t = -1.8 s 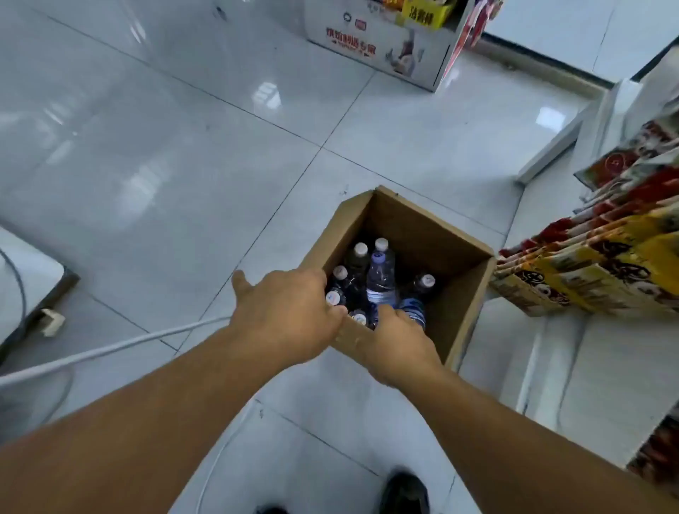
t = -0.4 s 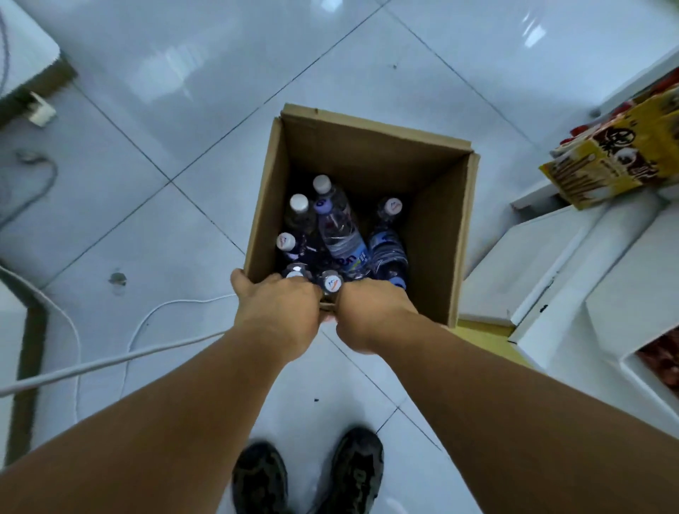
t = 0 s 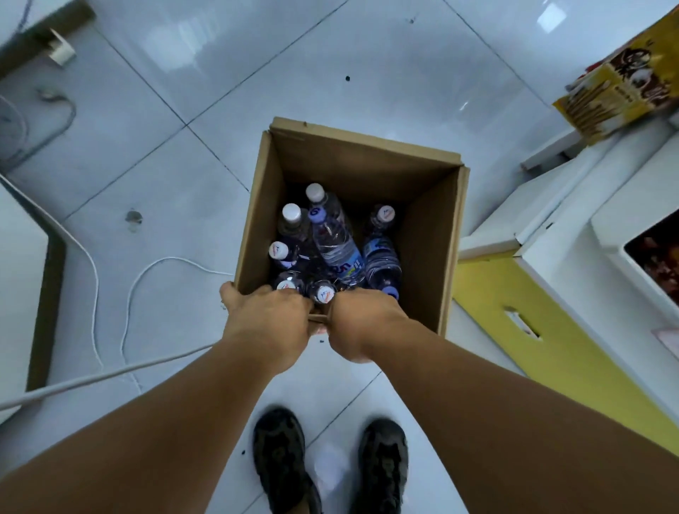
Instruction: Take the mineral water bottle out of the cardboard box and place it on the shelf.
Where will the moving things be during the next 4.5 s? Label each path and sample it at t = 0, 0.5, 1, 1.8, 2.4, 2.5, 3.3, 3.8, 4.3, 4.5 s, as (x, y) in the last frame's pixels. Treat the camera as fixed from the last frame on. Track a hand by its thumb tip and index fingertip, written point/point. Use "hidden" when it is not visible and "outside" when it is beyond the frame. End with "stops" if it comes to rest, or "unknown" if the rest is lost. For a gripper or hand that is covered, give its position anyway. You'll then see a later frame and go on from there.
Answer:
open cardboard box: (352, 233) (345, 312) (380, 436) outside outside outside outside outside outside outside
tall Ganten water bottle with white cap: (289, 288) (296, 388) outside outside outside outside outside outside hidden hidden
water bottle with blue cap and blue label: (336, 247) (329, 310) (359, 405) outside outside outside outside outside outside outside
water bottle with blue cap and blue label: (381, 262) (379, 314) (409, 414) outside outside outside outside outside outside outside
small Ganten water bottle with white cap: (324, 293) (333, 363) (360, 463) outside outside outside outside outside outside outside
Wahaha water bottle with red and white label: (326, 205) (307, 266) (335, 355) (398, 493) outside outside outside outside outside outside
left hand: (324, 314)/(303, 316) (332, 403)/(316, 410) outside outside outside outside outside outside outside outside
right hand: (337, 323)/(335, 317) (353, 406)/(357, 406) outside outside outside outside outside outside outside outside

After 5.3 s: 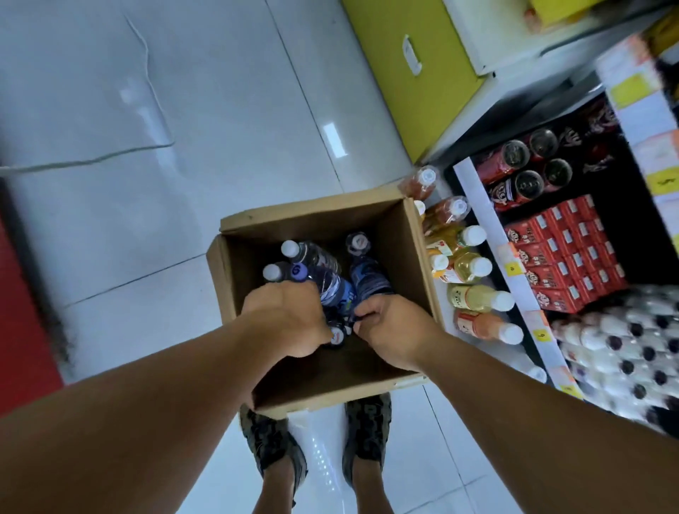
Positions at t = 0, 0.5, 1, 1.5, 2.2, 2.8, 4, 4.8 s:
right hand: (353, 326)/(350, 315) (378, 200)/(378, 59) unknown

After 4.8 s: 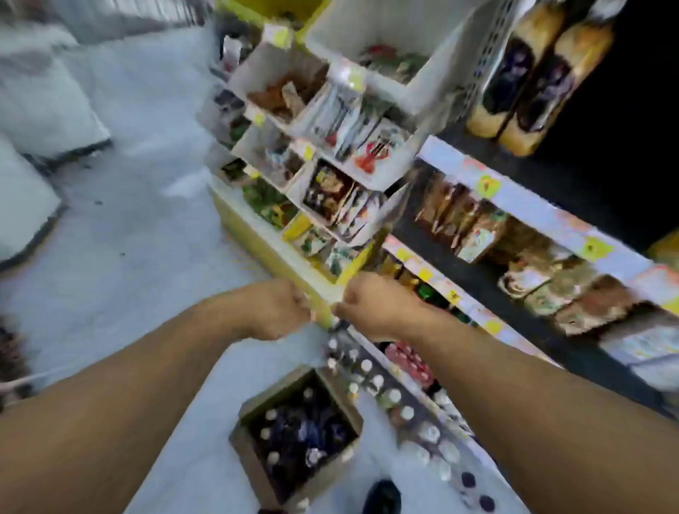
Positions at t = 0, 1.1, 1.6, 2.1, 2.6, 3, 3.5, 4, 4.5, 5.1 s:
water bottle with blue cap and blue label: (302, 432) hidden (271, 324) outside hidden hidden outside outside outside outside
left hand: (311, 311)/(305, 324) (266, 414)/(271, 417) (259, 327)/(269, 316) (427, 1)/outside unknown
right hand: (335, 303)/(367, 316) (290, 425)/(290, 416) (251, 311)/(263, 307) unknown

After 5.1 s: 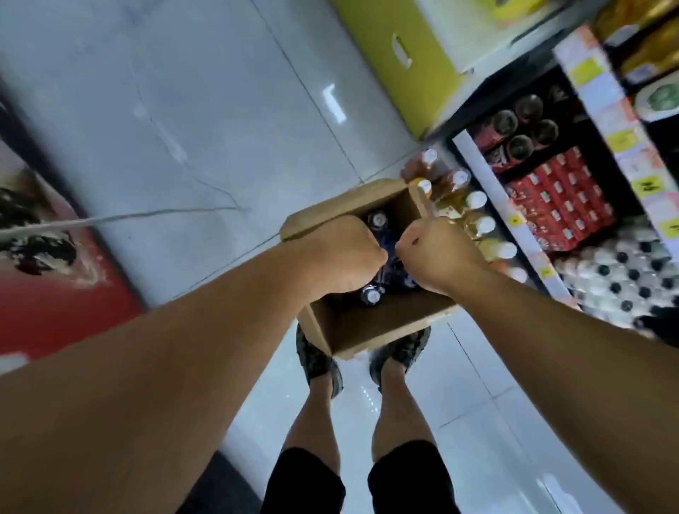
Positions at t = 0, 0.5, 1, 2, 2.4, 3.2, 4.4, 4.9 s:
water bottle with blue cap and blue label: (395, 267) (390, 253) (393, 249) hidden hidden hidden hidden hidden
left hand: (379, 250)/(376, 260) (368, 281)/(370, 289) (372, 254)/(377, 240) unknown
right hand: (407, 239)/(406, 251) (396, 274)/(408, 253) (408, 239)/(416, 246) unknown

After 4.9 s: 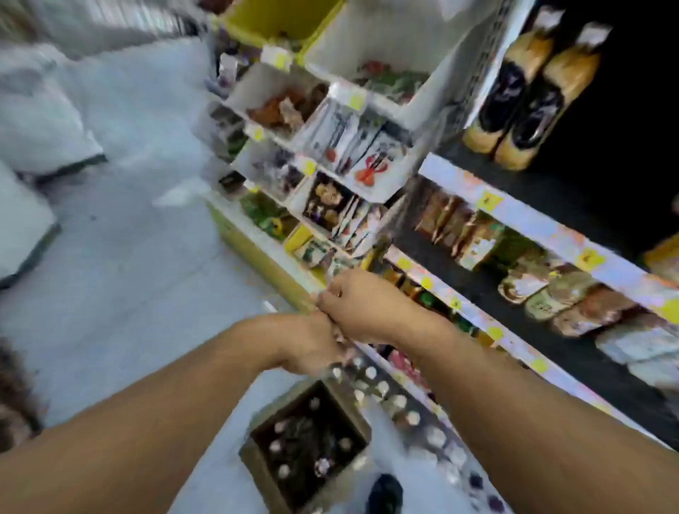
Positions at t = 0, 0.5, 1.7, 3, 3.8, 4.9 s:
small Ganten water bottle with white cap: (323, 466) (323, 466) (304, 419) hidden hidden hidden
right hand: (314, 293)/(346, 318) (310, 444)/(318, 448) (286, 403)/(298, 399) unknown

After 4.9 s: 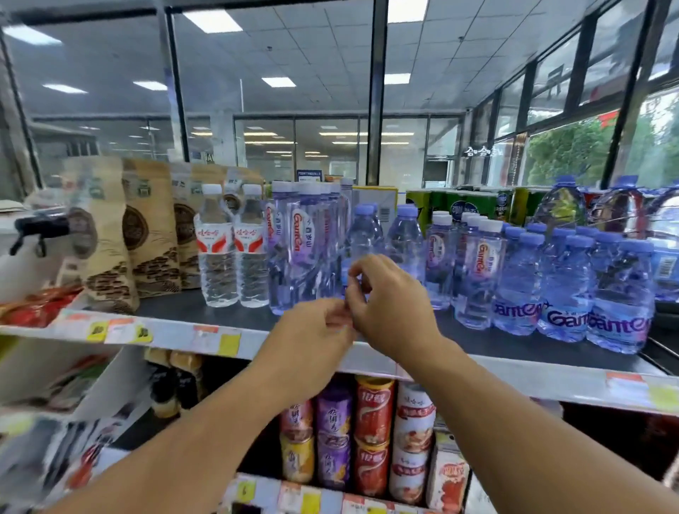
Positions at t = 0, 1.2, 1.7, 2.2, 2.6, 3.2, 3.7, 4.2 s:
left hand: (359, 325)/(371, 323) outside outside outside outside outside outside outside
right hand: (349, 280)/(352, 277) outside unknown

